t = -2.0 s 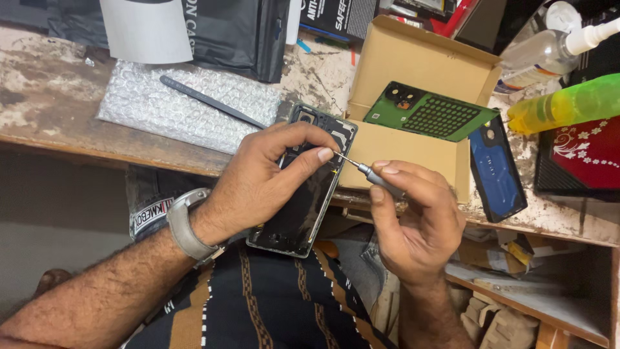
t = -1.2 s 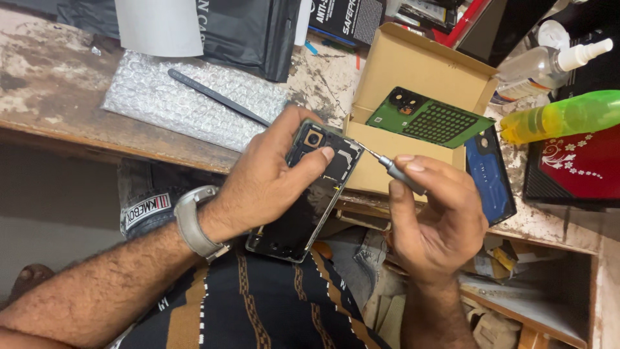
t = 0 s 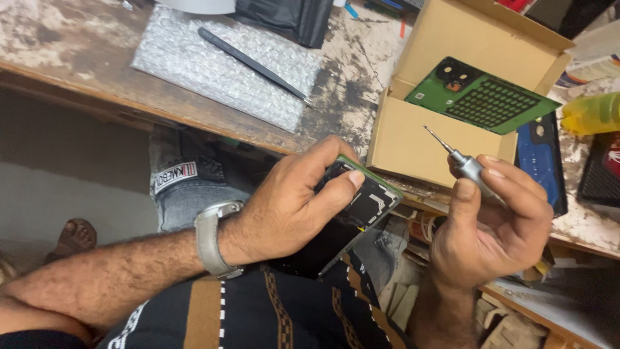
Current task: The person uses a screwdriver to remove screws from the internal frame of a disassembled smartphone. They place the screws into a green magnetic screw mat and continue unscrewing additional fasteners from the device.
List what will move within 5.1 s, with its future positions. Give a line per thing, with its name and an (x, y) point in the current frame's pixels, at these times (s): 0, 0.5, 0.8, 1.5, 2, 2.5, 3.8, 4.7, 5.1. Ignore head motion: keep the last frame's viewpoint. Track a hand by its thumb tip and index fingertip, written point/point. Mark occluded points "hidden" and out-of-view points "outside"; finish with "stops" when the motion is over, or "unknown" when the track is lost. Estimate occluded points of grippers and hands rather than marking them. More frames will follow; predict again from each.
opened smartphone: (333, 217) (331, 211) (327, 213) (326, 215) (336, 224) (334, 222) (329, 221) (343, 181) (341, 162)
silver precision screwdriver: (471, 170) (422, 212) (407, 205) (380, 183) (395, 196) hidden hidden hidden hidden
left hand: (355, 178)/(352, 177) (357, 176)/(356, 164) (358, 179)/(354, 161) (355, 182)/(349, 166) (369, 187)/(363, 168) (373, 182)/(367, 161) (366, 187)/(361, 170) (357, 172)/(360, 125) (356, 152)/(358, 108)
right hand: (465, 177)/(492, 177) (421, 220)/(438, 222) (402, 215)/(413, 216) (385, 237)/(398, 193) (392, 227)/(404, 184) (411, 244)/(402, 206) (402, 206)/(420, 167) (551, 104)/(576, 71) (533, 90)/(531, 73)

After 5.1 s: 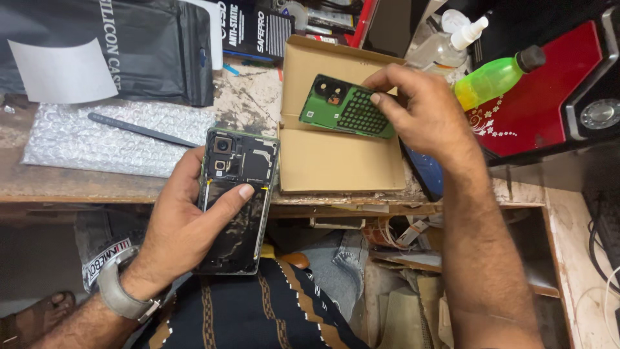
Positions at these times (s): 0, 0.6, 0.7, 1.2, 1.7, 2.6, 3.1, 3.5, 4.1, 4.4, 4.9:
silver precision screwdriver: hidden hidden hidden (336, 149) (319, 144) (337, 155) (319, 151) (306, 149) (327, 157) (372, 139) (361, 148)
green phone back cover with black grid (screw mat): (353, 108) (337, 146) (334, 149) (325, 151) stops
left hand: (246, 189)/(238, 152) (240, 190)/(233, 154) (239, 191)/(231, 153) (237, 192)/(227, 153) (237, 192)/(228, 156) (235, 191)/(227, 153) (236, 192)/(226, 150) (237, 193)/(228, 158) (236, 193)/(226, 150) (241, 195)/(231, 155) (243, 195)/(206, 124)
right hand: (374, 100)/(369, 88) (346, 132)/(345, 121) (344, 133)/(346, 120) (314, 149)/(320, 144) (315, 149)/(322, 140) (318, 164)/(319, 160) (304, 154)/(306, 147) (305, 152)/(307, 140) (322, 162)/(317, 161) (400, 112)/(379, 125) (358, 146)/(376, 131)

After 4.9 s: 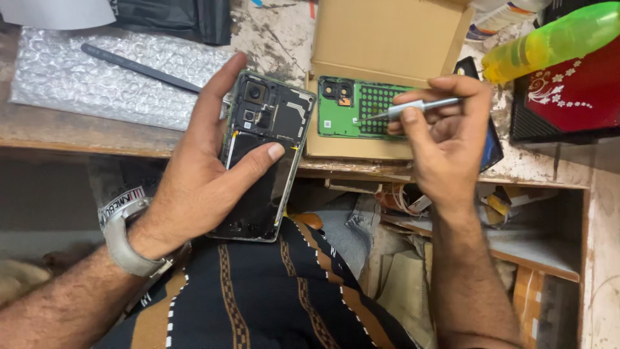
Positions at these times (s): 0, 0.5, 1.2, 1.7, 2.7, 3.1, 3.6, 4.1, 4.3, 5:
opened smartphone: (261, 157) (256, 159) (256, 160) (256, 162) (251, 161) (265, 157) (240, 167) (242, 166) (244, 167) (248, 168)
silver precision screwdriver: (414, 109) (400, 116) (406, 116) (402, 120) (345, 154) (350, 160) (339, 161) (284, 153) (274, 149) (273, 138)
left hand: (276, 149)/(238, 56) (273, 155)/(249, 76) (276, 155)/(255, 74) (277, 155)/(258, 76) (273, 150)/(283, 144) (279, 150)/(290, 140) (265, 156)/(271, 96) (255, 159)/(209, 51) (256, 162)/(213, 59) (255, 163)/(224, 65)
right hand: (411, 106)/(438, 88) (396, 117)/(423, 99) (404, 117)/(430, 100) (399, 121)/(424, 104) (342, 161)/(382, 141) (348, 171)/(386, 153) (340, 169)/(380, 151) (293, 161)/(304, 144) (280, 157)/(290, 143) (277, 153)/(294, 127)

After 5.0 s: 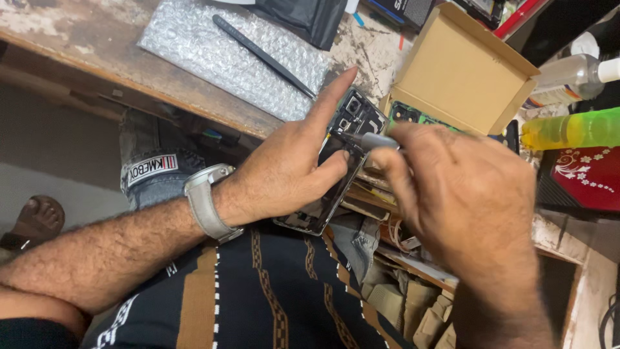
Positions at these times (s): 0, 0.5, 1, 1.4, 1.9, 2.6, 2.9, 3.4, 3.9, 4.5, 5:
opened smartphone: (331, 163) (330, 160) (326, 162) (329, 159) (342, 157) (349, 155) (346, 158) (343, 160) (342, 159) (340, 160) (338, 163)
silver precision screwdriver: (380, 142) (373, 143) (368, 148) (369, 144) (410, 159) (449, 172) (463, 172) (427, 160) (425, 163) (417, 169) (420, 170)
left hand: (339, 161)/(340, 68) (341, 160)/(340, 63) (343, 158)/(340, 60) (341, 158)/(338, 61) (351, 154)/(352, 64) (350, 151)/(361, 73) (354, 148)/(372, 97) (367, 148)/(380, 136) (368, 145)/(368, 143) (365, 144)/(368, 140) (359, 137)/(365, 140)
right hand: (379, 157)/(403, 138) (374, 162)/(393, 132) (373, 162)/(395, 140) (359, 164)/(383, 127) (383, 155)/(395, 135) (443, 169)/(455, 161) (462, 171)/(478, 167) (436, 159)/(448, 153) (429, 165)/(445, 160) (415, 172)/(437, 165) (419, 178)/(445, 175)

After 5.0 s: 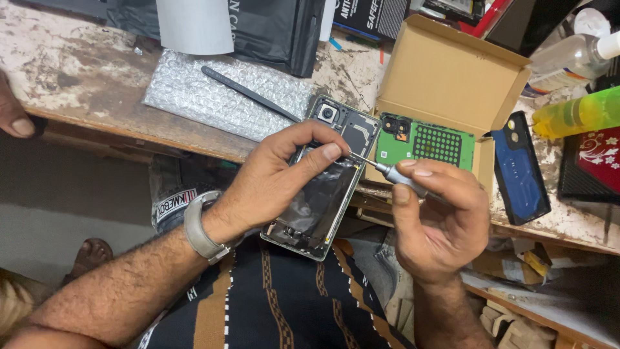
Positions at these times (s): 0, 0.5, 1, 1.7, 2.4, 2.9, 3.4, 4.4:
silver precision screwdriver: (400, 177) (396, 178) (416, 162) (374, 136) (366, 129) (371, 115) (366, 112) (358, 111)
left hand: (335, 152)/(345, 154) (335, 152)/(345, 154) (340, 168)/(354, 118) (328, 169)/(312, 78) (330, 169)/(312, 79) (330, 170)/(314, 86) stops
right hand: (401, 185)/(424, 180) (392, 185)/(416, 177) (410, 166)/(437, 154) (368, 138)/(383, 127) (367, 145)/(383, 119) (368, 130)/(405, 119) (362, 134)/(396, 112) (360, 131)/(379, 98)

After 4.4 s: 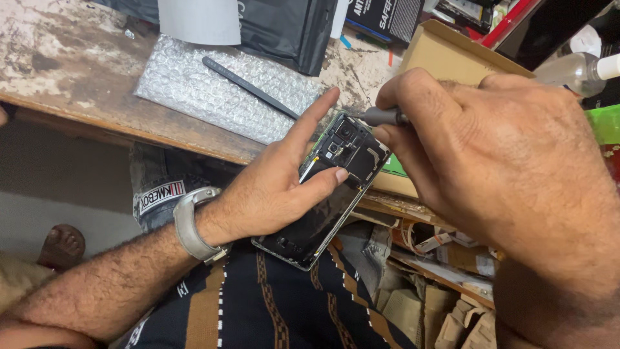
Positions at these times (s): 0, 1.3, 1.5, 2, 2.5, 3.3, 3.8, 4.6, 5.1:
opened smartphone: (323, 191) (318, 191) (315, 193) (313, 196) (311, 193) (317, 185) (321, 184) (344, 172) (341, 171)
silver precision screwdriver: (382, 116) (384, 109) (381, 113) (385, 114) (382, 120) (391, 127) (480, 168) (483, 174) (456, 144)
left hand: (341, 176)/(331, 86) (333, 180)/(328, 89) (333, 181)/(328, 88) (330, 185)/(328, 88) (329, 179)/(325, 84) (330, 177)/(322, 87) (334, 174)/(327, 90) (345, 154)/(343, 66) (341, 157)/(341, 75)
right hand: (382, 137)/(405, 105) (371, 130)/(403, 104) (370, 132)/(397, 104) (374, 134)/(405, 102) (378, 143)/(412, 121) (380, 127)/(405, 121) (485, 169)/(500, 170) (476, 166)/(486, 170) (449, 138)/(460, 138)

